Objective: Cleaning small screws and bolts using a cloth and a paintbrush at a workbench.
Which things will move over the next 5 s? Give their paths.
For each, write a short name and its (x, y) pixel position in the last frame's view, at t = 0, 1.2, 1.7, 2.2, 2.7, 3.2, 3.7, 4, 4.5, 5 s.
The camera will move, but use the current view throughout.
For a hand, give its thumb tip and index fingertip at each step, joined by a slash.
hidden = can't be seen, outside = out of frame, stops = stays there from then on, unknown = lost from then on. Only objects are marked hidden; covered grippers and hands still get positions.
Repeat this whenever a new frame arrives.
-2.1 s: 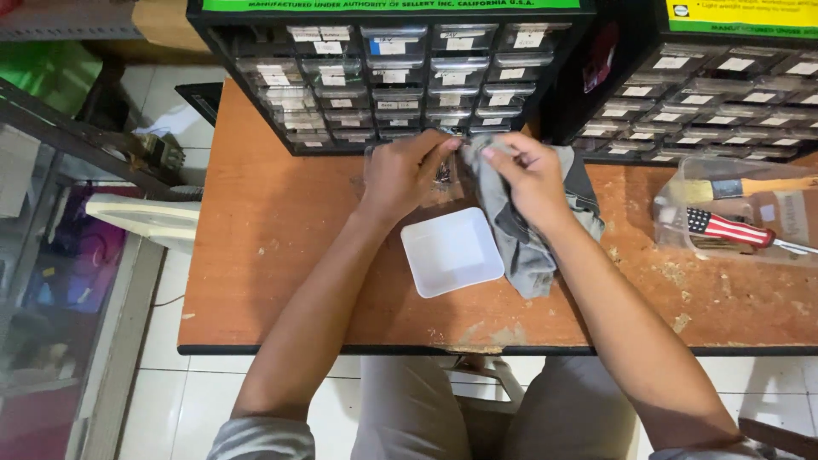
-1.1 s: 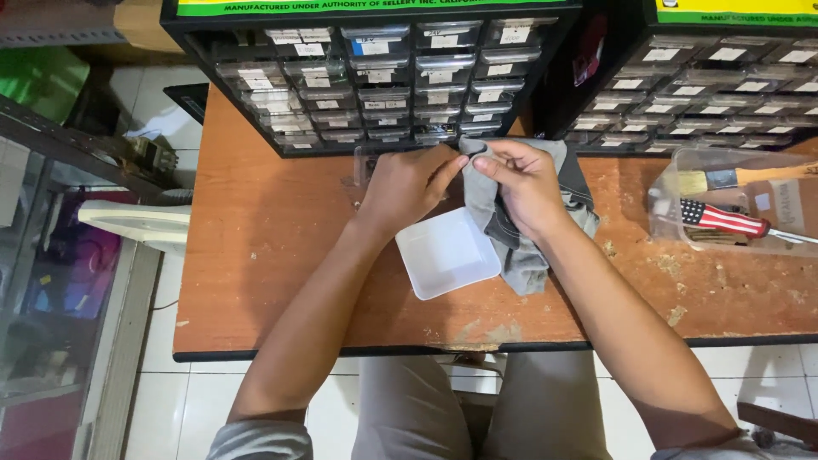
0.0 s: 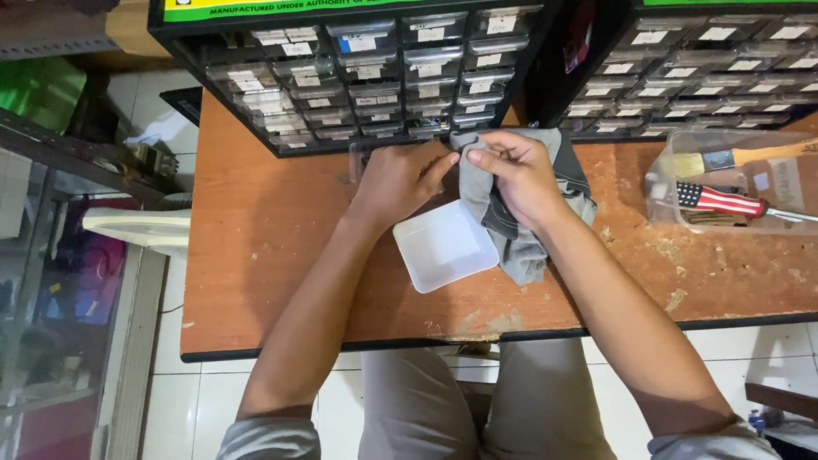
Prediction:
left hand: (452, 159)/(447, 164) (455, 157)/(463, 149) (446, 177)/(441, 168) (411, 148)/(442, 141) (450, 167)/(459, 136) (447, 155)/(458, 155) (454, 162)/(457, 167) (455, 163)/(460, 170) (458, 163)/(456, 168) (457, 166)/(458, 161)
right hand: (462, 154)/(464, 140) (461, 161)/(466, 146) (483, 140)/(481, 132) (480, 141)/(480, 132) (450, 159)/(452, 150) (469, 145)/(475, 136) (454, 159)/(462, 149) (463, 154)/(470, 149) (466, 147)/(462, 154) (461, 151)/(468, 142)

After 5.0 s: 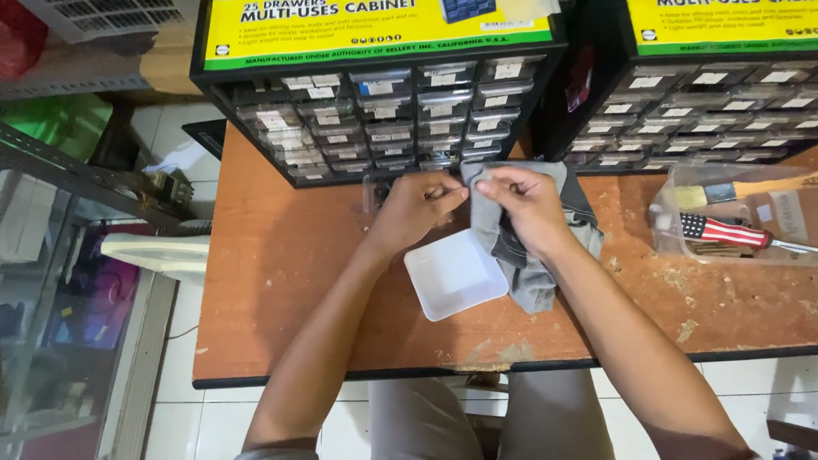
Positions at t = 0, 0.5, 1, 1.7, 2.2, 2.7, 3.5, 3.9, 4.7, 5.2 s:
thin metal screw: hidden hidden (465, 184) (461, 187) (462, 186) (471, 189) (415, 178) hidden hidden hidden
left hand: (466, 197)/(466, 192) (465, 196)/(464, 190) (460, 187)/(460, 186) (461, 196)/(464, 194) (455, 189)/(457, 188) (464, 198)/(464, 185) (412, 189)/(407, 180) (409, 187)/(430, 194) (468, 185)/(452, 172) (472, 201)/(466, 198)
right hand: (470, 183)/(477, 175) (467, 186)/(472, 178) (471, 182)/(475, 169) (467, 195)/(472, 179) (470, 197)/(473, 182) (476, 194)/(479, 183) (497, 169)/(498, 162) (488, 175)/(489, 165) (465, 202)/(468, 189) (470, 188)/(468, 186)

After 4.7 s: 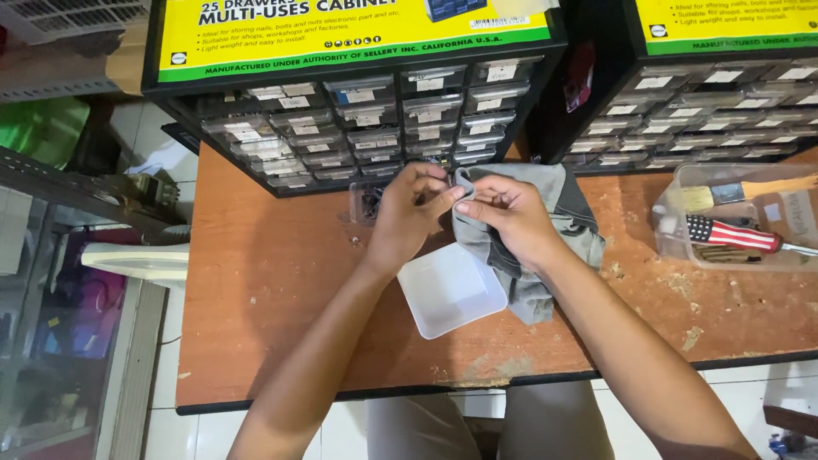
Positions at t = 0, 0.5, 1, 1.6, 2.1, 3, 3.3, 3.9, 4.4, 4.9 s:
left hand: (461, 191)/(444, 176) (465, 208)/(459, 204) (460, 217)/(457, 208) (451, 210)/(458, 199) (450, 207)/(457, 195) stops
right hand: (458, 209)/(461, 195) (463, 195)/(461, 193) (460, 198)/(458, 189) (465, 190)/(468, 178) (466, 190)/(469, 179) (455, 203)/(460, 188) (459, 196)/(461, 187) (468, 189)/(473, 183) (472, 185)/(469, 178) (468, 193)/(472, 179)

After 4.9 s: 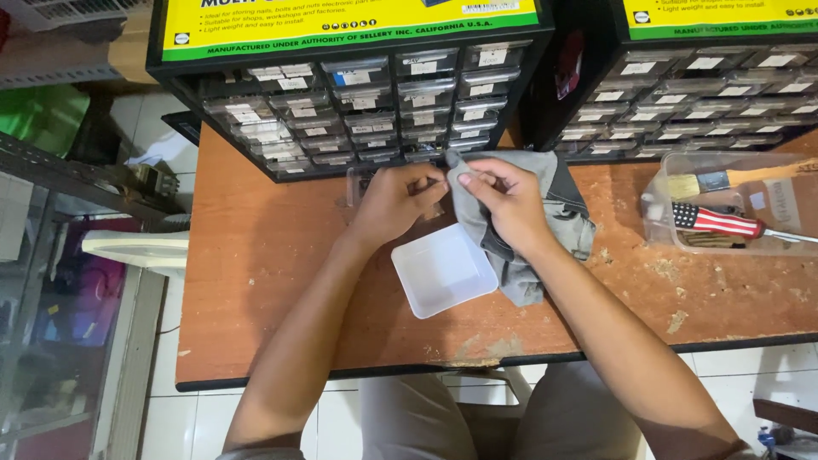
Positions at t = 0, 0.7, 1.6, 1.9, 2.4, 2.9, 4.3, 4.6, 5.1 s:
thin metal screw: (446, 181) (449, 180) (455, 178) (454, 178) (451, 177) (441, 158) hidden hidden hidden
left hand: (446, 190)/(449, 178) (445, 189)/(450, 179) (445, 190)/(450, 175) (448, 190)/(456, 183) (444, 185)/(442, 175) (443, 165)/(440, 163) (419, 186)/(418, 180) (381, 163)/(411, 156) (430, 176)/(456, 159)

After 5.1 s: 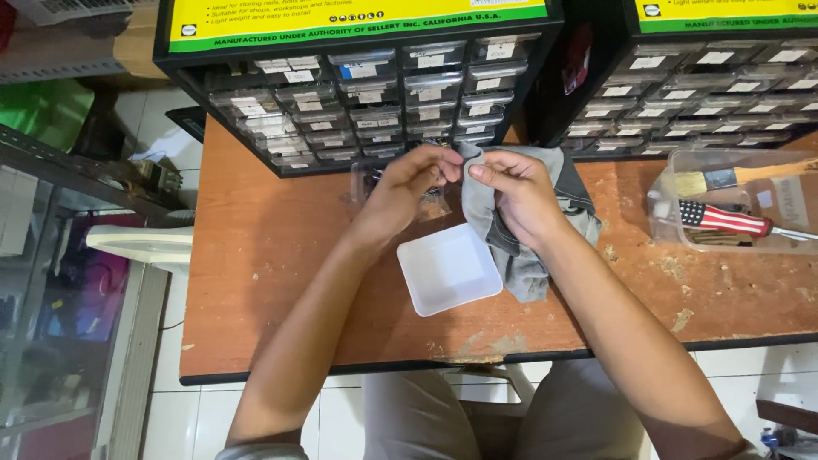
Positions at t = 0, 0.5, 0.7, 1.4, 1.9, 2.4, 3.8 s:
thin metal screw: hidden (465, 156) (476, 158) (461, 173) (460, 172) (458, 172) hidden
left hand: (434, 172)/(460, 155) (454, 174)/(467, 175) (461, 173)/(473, 170) (451, 179)/(453, 169) stops

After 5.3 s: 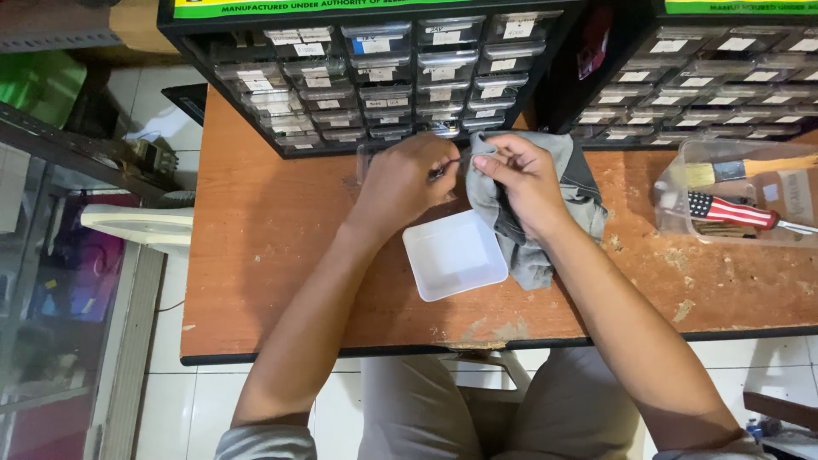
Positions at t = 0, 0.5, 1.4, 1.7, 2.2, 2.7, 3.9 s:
clear plastic drawer of screws: (406, 172) (411, 170) (426, 177) (428, 170) (423, 175) (443, 160) (424, 149)
left hand: (460, 165)/(455, 159) (416, 197)/(419, 144) (447, 204)/(442, 148) (436, 201)/(433, 142) (422, 203)/(426, 155) (448, 201)/(446, 123) (430, 185)/(401, 125)
right hand: (476, 159)/(480, 147) (492, 143)/(495, 136) (495, 146)/(497, 138) (495, 144)/(497, 135) (497, 143)/(500, 135) (498, 150)/(485, 115) (517, 126)/(485, 121)

